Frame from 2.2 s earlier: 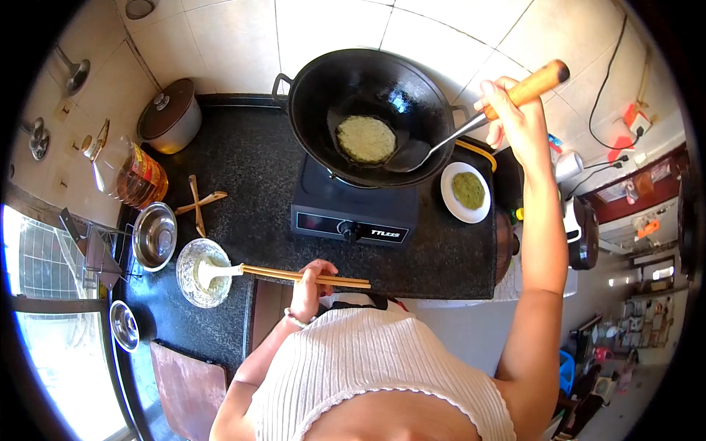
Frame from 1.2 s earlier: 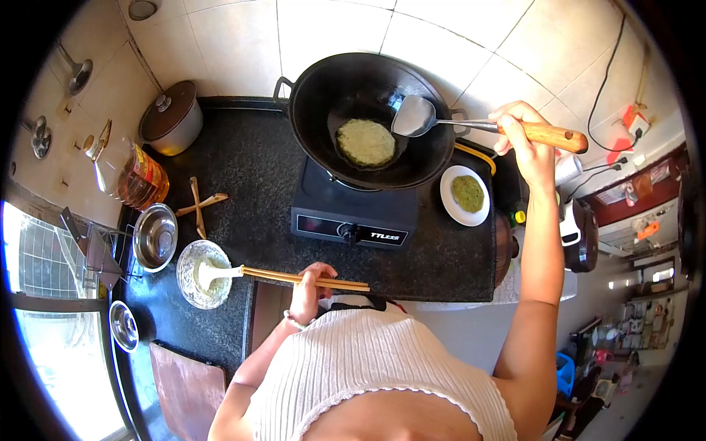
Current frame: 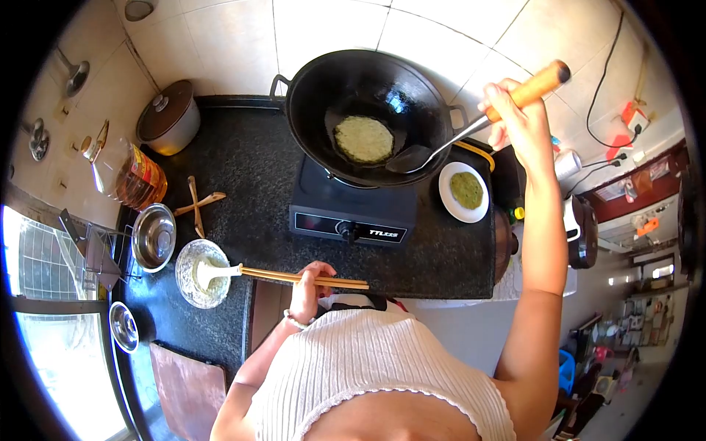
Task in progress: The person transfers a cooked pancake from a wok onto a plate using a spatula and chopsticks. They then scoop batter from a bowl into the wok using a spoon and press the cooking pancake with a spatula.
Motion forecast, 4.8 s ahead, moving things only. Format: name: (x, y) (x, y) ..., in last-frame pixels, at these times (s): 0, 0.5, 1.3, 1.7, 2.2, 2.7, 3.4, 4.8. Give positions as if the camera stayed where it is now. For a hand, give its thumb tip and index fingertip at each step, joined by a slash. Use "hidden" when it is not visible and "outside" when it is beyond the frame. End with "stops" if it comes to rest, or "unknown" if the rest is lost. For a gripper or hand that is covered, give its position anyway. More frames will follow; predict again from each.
metal spatula with wooden handle: (472, 127) (472, 132) (453, 116) (406, 117) (445, 100) (442, 126) (409, 122) (413, 156)
right hand: (489, 86)/(486, 104) (513, 91)/(504, 104) (472, 107)/(467, 110) (408, 112)/(413, 116) (448, 94)/(455, 97) (441, 118)/(448, 123) (425, 141)/(423, 131) (435, 175)/(431, 166)

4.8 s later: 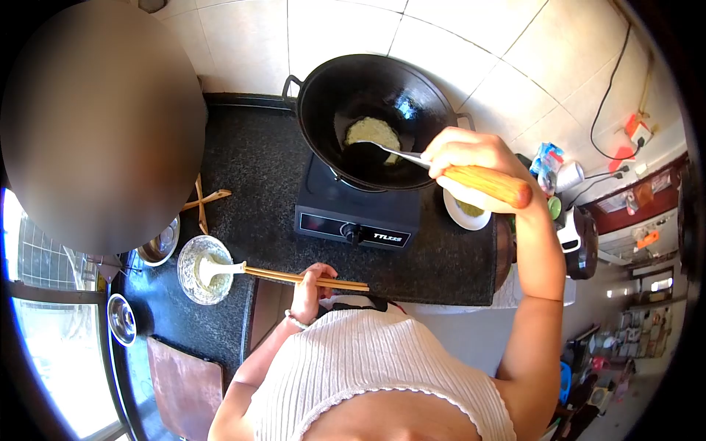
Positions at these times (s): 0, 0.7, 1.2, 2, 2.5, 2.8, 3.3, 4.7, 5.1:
metal spatula with wooden handle: (424, 161) (417, 134) (470, 120) (468, 131) (478, 135) (480, 124) (431, 111) (468, 117) (480, 121)
right hand: (444, 180)/(441, 172) (435, 163)/(426, 154) (478, 116)/(482, 116) (491, 89)/(491, 100) (508, 97)/(504, 108) (507, 93)/(504, 100) (449, 103)/(446, 101) (488, 79)/(488, 86) (506, 81)/(503, 89)

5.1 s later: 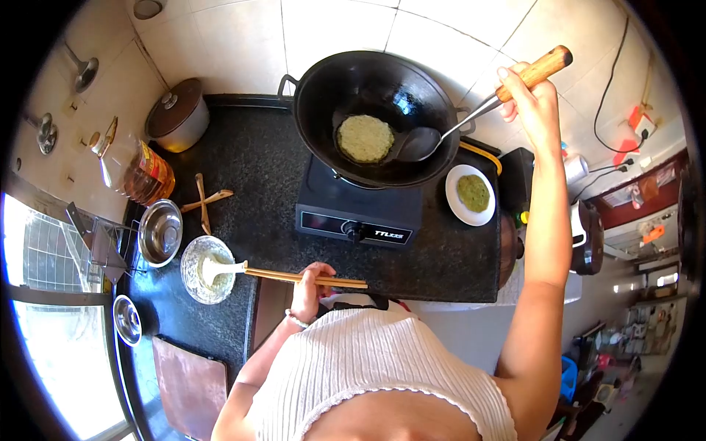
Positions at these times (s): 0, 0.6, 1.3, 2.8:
metal spatula with wooden handle: (477, 114) (413, 105) (472, 122) (387, 181)
pair of wooden chopsticks: (306, 279) (307, 277) (343, 252) (305, 271)
left hand: (315, 267)/(331, 274) (319, 265)/(335, 273) (354, 253)/(357, 243) (327, 263)/(336, 259)
right hand: (501, 72)/(500, 80) (421, 94)/(424, 95) (492, 121)/(494, 114) (390, 215)/(387, 195)

